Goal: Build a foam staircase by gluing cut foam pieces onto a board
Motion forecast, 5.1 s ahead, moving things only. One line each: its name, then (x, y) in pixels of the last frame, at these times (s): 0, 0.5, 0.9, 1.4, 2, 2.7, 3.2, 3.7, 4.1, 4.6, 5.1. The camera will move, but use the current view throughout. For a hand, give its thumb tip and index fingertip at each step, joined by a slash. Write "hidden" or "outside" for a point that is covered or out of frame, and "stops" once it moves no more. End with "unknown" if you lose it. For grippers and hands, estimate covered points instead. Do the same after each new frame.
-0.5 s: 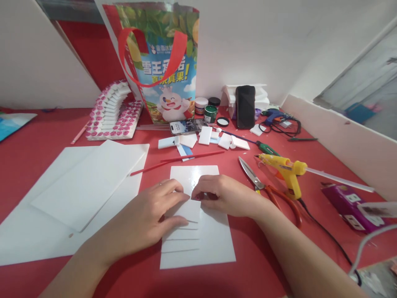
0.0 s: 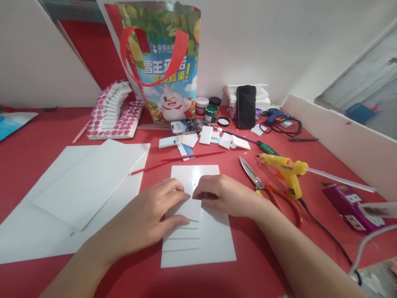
yellow hot glue gun: (288, 169) (288, 169) (288, 169) (288, 169) (288, 169) (288, 169) (288, 169) (288, 169) (288, 169) (287, 170) (273, 162)
white foam piece: (190, 210) (190, 210) (190, 210) (190, 210) (190, 210) (190, 210) (184, 210) (185, 210) (187, 213) (129, 167) (154, 168)
left hand: (189, 215)/(189, 207) (189, 216)/(190, 208) (189, 216)/(187, 210) (190, 218)/(187, 209) (188, 213)/(188, 208) (187, 213)/(189, 208) (176, 189)/(180, 182) (190, 222)/(192, 198) (190, 223)/(189, 208) (118, 151)/(143, 157) (149, 159)/(165, 159)
right hand: (204, 197)/(193, 201) (205, 199)/(193, 201) (205, 198)/(193, 200) (203, 200)/(193, 200) (204, 200)/(194, 201) (204, 200)/(194, 201) (206, 199)/(195, 198) (213, 184)/(209, 186) (239, 182)/(240, 186) (285, 181)/(291, 184) unknown

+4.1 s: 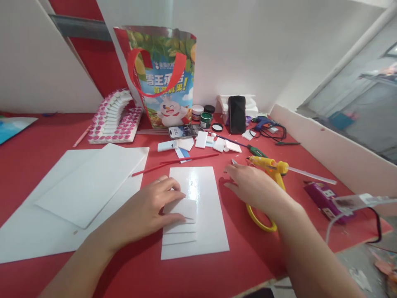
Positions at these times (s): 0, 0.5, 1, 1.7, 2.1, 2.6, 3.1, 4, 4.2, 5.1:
yellow hot glue gun: (272, 167) (270, 168) (257, 161) (227, 144) (237, 142) (252, 141) (252, 143) (250, 145) (234, 154) (208, 160)
white foam piece: (185, 209) (138, 164) (161, 167) (160, 163) (158, 154) (201, 150) stops
blue and white foam piece: (182, 154) (182, 154) (182, 154) (182, 154) (182, 154) (184, 155) (186, 156) (191, 136) (194, 156) (184, 159)
left hand: (188, 216)/(187, 204) (127, 152)/(147, 158) (152, 160)/(165, 160) (160, 168)/(157, 158) (162, 161)/(158, 156) (193, 147)/(198, 143) (178, 151)/(188, 159) (192, 143)/(190, 137) (187, 150)/(187, 153) (185, 169)/(186, 170)
right hand: (231, 181)/(232, 184) (270, 179)/(275, 182) unknown

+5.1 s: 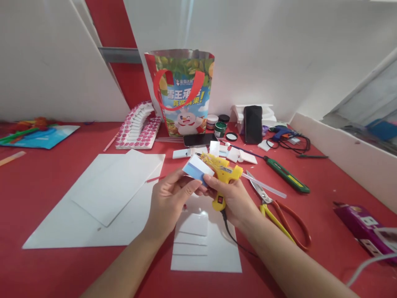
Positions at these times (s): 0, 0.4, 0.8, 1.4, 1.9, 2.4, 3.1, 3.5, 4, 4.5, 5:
yellow hot glue gun: (222, 173) (237, 165) (231, 174) (233, 175) (233, 175) (232, 176) (227, 181) (222, 185) (219, 188) (237, 178) (236, 177)
blue and white foam piece: (198, 170) (166, 175) (179, 175) (190, 176) (192, 179) (192, 178) (190, 175) (185, 170) (179, 165) (187, 170) (193, 177)
left hand: (199, 180)/(200, 181) (170, 167)/(174, 170) (174, 160)/(189, 173) (188, 172)/(199, 179) (191, 176)/(203, 184) (190, 175)/(203, 183) (187, 173)/(195, 178) (184, 171)/(188, 169) (176, 163)/(183, 162) (180, 168)/(189, 169) (188, 175)/(199, 178)
right hand: (204, 176)/(206, 180) (225, 160)/(222, 172) (221, 166)/(218, 187) (223, 176)/(219, 195) (223, 175)/(219, 194) (221, 176)/(224, 202) (215, 182)/(221, 212) (210, 189)/(221, 216) (206, 194)/(220, 220) (226, 181)/(218, 199) (226, 177)/(223, 199)

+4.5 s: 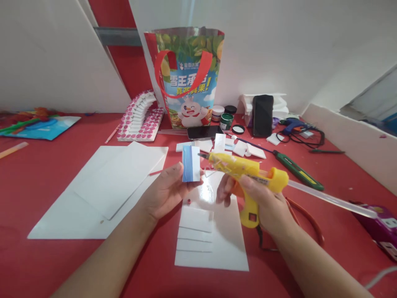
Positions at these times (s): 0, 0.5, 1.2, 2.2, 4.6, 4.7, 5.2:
yellow hot glue gun: (249, 174) (248, 173) (246, 174) (239, 179) (297, 175) (295, 174) (306, 180)
blue and white foam piece: (191, 164) (199, 172) (198, 170) (192, 164) (180, 156) stops
scissors with yellow and red handles: (288, 201) (288, 201) (288, 201) (288, 201) (288, 201) (288, 201) (276, 200)
left hand: (184, 162)/(194, 163) (193, 170)/(205, 173) (194, 169)/(204, 172) (187, 164)/(195, 167) (175, 155)/(183, 151) stops
right hand: (237, 177)/(227, 197) (236, 173)/(232, 197) (233, 173)/(231, 201) (223, 181)/(231, 209) (286, 172)/(299, 190) (287, 180)/(305, 196) (284, 222)/(272, 217)

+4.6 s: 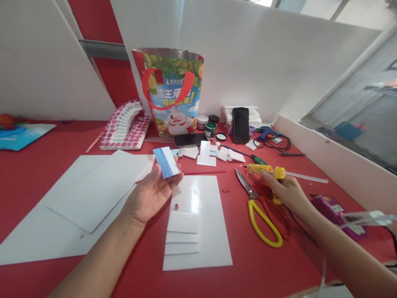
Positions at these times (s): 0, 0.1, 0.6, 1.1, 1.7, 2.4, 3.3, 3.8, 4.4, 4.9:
blue and white foam piece: (166, 162) (164, 162) (167, 163) (168, 164) (169, 165) (173, 166) (194, 198) (187, 208) (192, 199) (185, 208)
scissors with yellow and red handles: (254, 197) (254, 197) (252, 196) (235, 191) stops
left hand: (161, 161)/(170, 157) (160, 160)/(169, 157) (162, 162)/(170, 158) (164, 163)/(170, 158) (165, 166)/(169, 164) (167, 167)/(175, 163) (185, 201)/(192, 192) (168, 187)/(159, 206) (166, 195)/(162, 215) (170, 198)/(162, 220)
right hand: (259, 172)/(270, 186) (260, 178)/(275, 191) (260, 216)/(251, 212) (272, 186)/(279, 193) (272, 189)/(277, 190) unknown

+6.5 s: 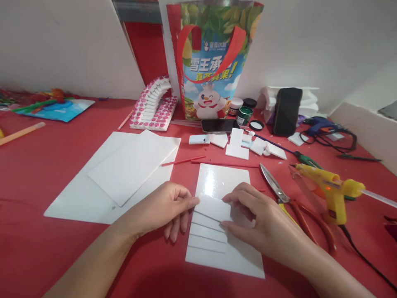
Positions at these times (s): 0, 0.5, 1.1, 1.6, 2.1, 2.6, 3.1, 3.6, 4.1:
right hand: (226, 220)/(225, 206) (225, 221)/(225, 206) (224, 210)/(238, 228) (224, 209)/(238, 229) (223, 209)/(238, 228) (223, 210)/(237, 227) (222, 209)/(237, 228) (221, 211)/(237, 228) (218, 214)/(236, 227)

